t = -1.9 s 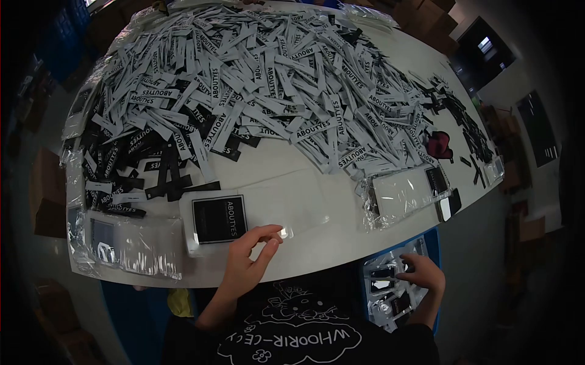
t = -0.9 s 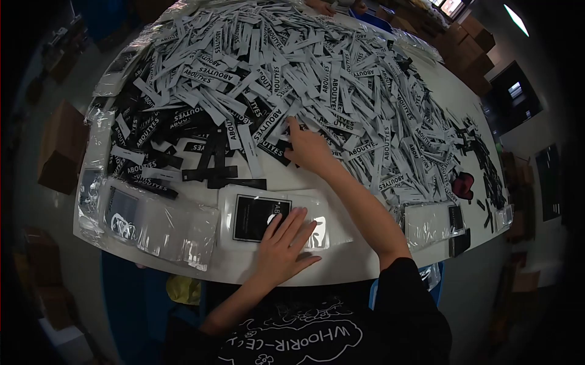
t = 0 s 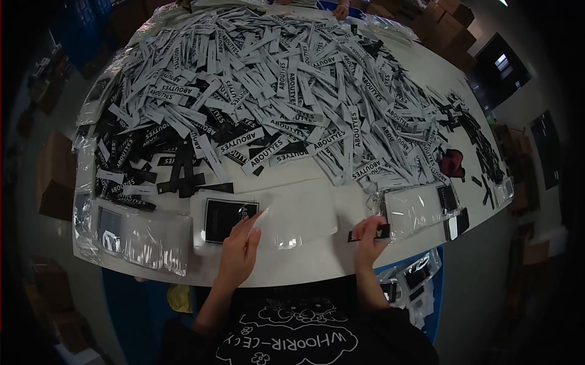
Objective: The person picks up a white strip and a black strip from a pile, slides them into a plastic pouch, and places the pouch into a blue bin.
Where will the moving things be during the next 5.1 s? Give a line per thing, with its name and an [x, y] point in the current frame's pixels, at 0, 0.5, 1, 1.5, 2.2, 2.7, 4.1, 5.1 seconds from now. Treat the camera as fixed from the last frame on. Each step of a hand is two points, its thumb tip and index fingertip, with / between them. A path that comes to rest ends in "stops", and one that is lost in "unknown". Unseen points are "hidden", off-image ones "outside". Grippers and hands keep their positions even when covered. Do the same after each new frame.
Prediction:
frosted pouch with black label: [249, 220] [265, 231] [263, 237] [267, 225] [276, 259] [276, 264] [295, 283] [302, 278]
pair of black and white strips: [369, 233] [331, 242] [318, 248] [334, 260] [333, 249] [328, 250] [296, 281] hidden
left hand: [258, 232]/[260, 217] [287, 259]/[291, 236] [288, 261]/[285, 249] [276, 254]/[269, 252] [313, 280]/[297, 242] [312, 277]/[294, 240] [285, 269]/[286, 268] [288, 264]/[285, 265]
right hand: [373, 216]/[368, 226] [325, 231]/[323, 243] [292, 263]/[294, 246] [309, 250]/[310, 229] [331, 241]/[314, 239] [327, 247]/[323, 237] [316, 276]/[299, 269] [316, 266]/[312, 260]

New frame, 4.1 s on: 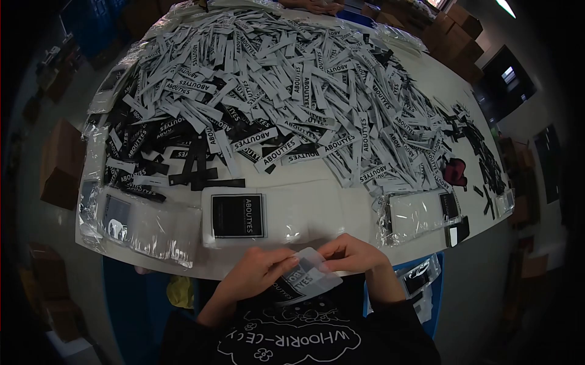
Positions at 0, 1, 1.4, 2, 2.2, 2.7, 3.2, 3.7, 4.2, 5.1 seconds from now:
frosted pouch with black label: [302, 278] [310, 273] [392, 285] [395, 294] [402, 288] hidden hidden hidden hidden hidden
frosted pouch with black label: [256, 215] [256, 215] [256, 215] [256, 215] [256, 215] [256, 215] [254, 216] [254, 217] [266, 223] [256, 242]
pair of black and white strips: hidden hidden hidden hidden hidden [290, 140] [386, 185] [379, 252] [366, 244] [288, 268]
left hand: [295, 263]/[295, 262] [297, 258]/[294, 259] [332, 257]/[334, 256] [285, 229]/[282, 214] [299, 243]/[300, 222] [292, 247]/[293, 222] [277, 231]/[276, 211] [270, 227]/[271, 210] [285, 246]/[289, 224] [294, 261]/[288, 258]
right hand: [324, 271]/[308, 264] [324, 260]/[320, 255] [402, 279]/[408, 271] [382, 295]/[393, 290] [435, 266]/[436, 259] [296, 161]/[288, 137] [368, 182]/[367, 178] [376, 240]/[371, 242] [354, 229]/[351, 240] [295, 264]/[294, 236]

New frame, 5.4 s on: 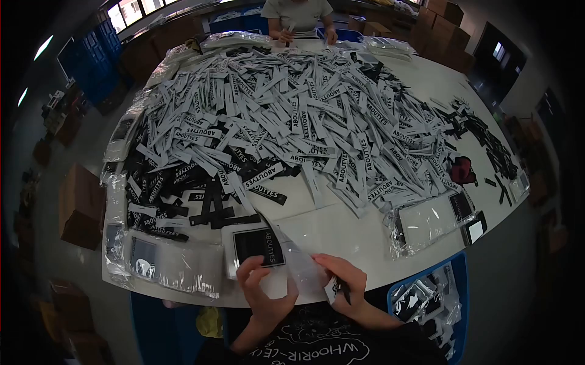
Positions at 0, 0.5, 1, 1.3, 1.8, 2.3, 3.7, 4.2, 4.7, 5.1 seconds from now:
frosted pouch with black label: [292, 255] [294, 286] [296, 286] [304, 300] [314, 302] [316, 296] hidden hidden hidden hidden
frosted pouch with black label: [261, 245] [261, 245] [261, 245] [261, 245] [261, 245] [261, 245] [261, 245] [261, 245] [258, 251] [272, 265]
pair of black and white strips: [340, 287] [375, 258] [335, 272] [331, 278] hidden hidden hidden hidden hidden hidden
pair of black and white strips: hidden hidden hidden hidden hidden hidden [281, 179] [299, 183] [389, 266] [366, 262]
left hand: [294, 270]/[282, 276] [323, 294]/[305, 255] [329, 299]/[307, 258] [289, 279]/[292, 273] [306, 293]/[305, 289] [308, 286]/[308, 282] [302, 270]/[293, 251] [302, 270]/[294, 251] [290, 264]/[288, 248] [298, 279]/[298, 261]
right hand: [323, 279]/[322, 259] [372, 259]/[360, 249] [337, 271]/[331, 265] [342, 269]/[342, 252] [323, 292]/[318, 290] [321, 286]/[321, 284] [285, 190]/[286, 183] [292, 189]/[302, 187] [379, 252]/[372, 265] [353, 260]/[352, 272]

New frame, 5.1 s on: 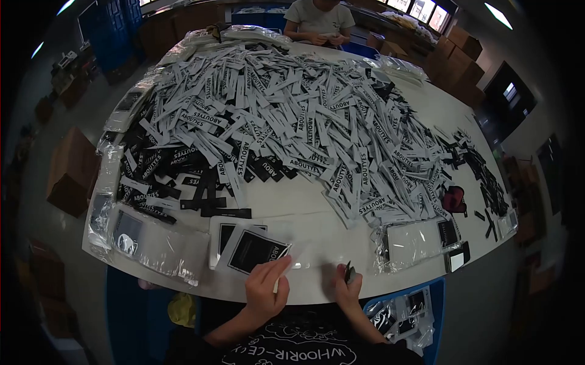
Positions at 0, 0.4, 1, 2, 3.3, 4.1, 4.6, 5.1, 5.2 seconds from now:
frosted pouch with black label: [271, 255] [280, 274] [264, 275] [286, 285] [295, 289] [298, 286] [304, 297] [387, 315] [387, 322]
pair of black and white strips: [349, 272] [315, 278] [289, 282] [350, 266] [303, 286] hidden hidden hidden hidden
left hand: [282, 278]/[285, 260] [295, 290]/[290, 275] [287, 279]/[281, 274] [313, 299]/[305, 262] [288, 288]/[284, 285] [293, 292]/[295, 282] [295, 275]/[293, 279] [302, 279]/[304, 269] [299, 271]/[297, 257]
right hand: [337, 269]/[334, 280] [302, 287]/[304, 281] [294, 288]/[287, 265] [362, 260]/[349, 255] [324, 276]/[324, 257] [316, 289]/[309, 281] [314, 273]/[309, 275] [398, 322]/[401, 309] [396, 308]/[400, 291]

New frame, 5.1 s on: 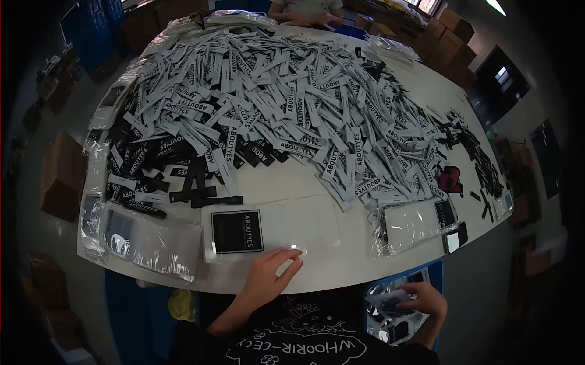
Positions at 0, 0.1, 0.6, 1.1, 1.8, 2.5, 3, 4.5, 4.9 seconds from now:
frosted pouch with black label: [254, 230] [254, 230] [254, 230] [254, 230] [254, 230] [251, 233] [270, 253] [266, 270] [272, 273]
pair of black and white strips: hidden hidden [288, 144] [270, 154] [367, 254] [356, 274] [309, 266] [359, 246] [318, 271]
left hand: [301, 268]/[302, 257] [296, 259]/[294, 245] [292, 255]/[283, 236] [289, 257]/[284, 239] [281, 254]/[279, 234] [270, 255]/[267, 232] [291, 288]/[281, 257] [303, 282]/[292, 247] [314, 289]/[308, 259]
right hand: [400, 306]/[402, 292] [397, 292]/[401, 274] [293, 149]/[289, 139] [271, 159]/[274, 153] [369, 233]/[386, 230] [345, 262]/[345, 267] [293, 268]/[298, 266] [356, 249]/[350, 241] [319, 265]/[310, 261]

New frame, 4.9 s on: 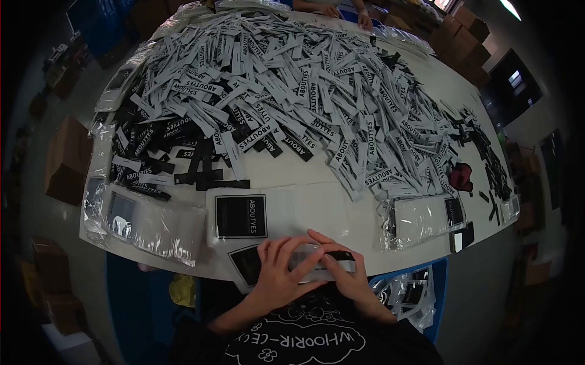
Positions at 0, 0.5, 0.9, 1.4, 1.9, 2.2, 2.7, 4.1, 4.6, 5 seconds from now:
frosted pouch with black label: [276, 261] [284, 275] [284, 288] [293, 285] [302, 279] [307, 281] [388, 300] hidden hidden hidden
pair of black and white strips: [324, 262] [297, 272] [299, 280] hidden hidden hidden hidden hidden hidden hidden
pair of black and white strips: hidden hidden hidden hidden hidden hidden hidden [369, 193] [341, 275] [345, 257]
left hand: [318, 280]/[316, 248] [282, 273]/[285, 264] [283, 273]/[289, 262] [292, 278]/[295, 269] [297, 272]/[291, 270] [303, 267]/[297, 265] [300, 246]/[295, 227] [291, 243]/[290, 223] [273, 234]/[273, 218] [287, 251]/[286, 231]
right hand: [326, 255]/[317, 250] [321, 272]/[316, 262] [322, 277]/[307, 268] [313, 282]/[299, 274] [311, 276]/[311, 274] [322, 270]/[321, 265] [395, 298]/[397, 278] [378, 186]/[380, 190] [327, 270]/[327, 275] [329, 254]/[327, 263]

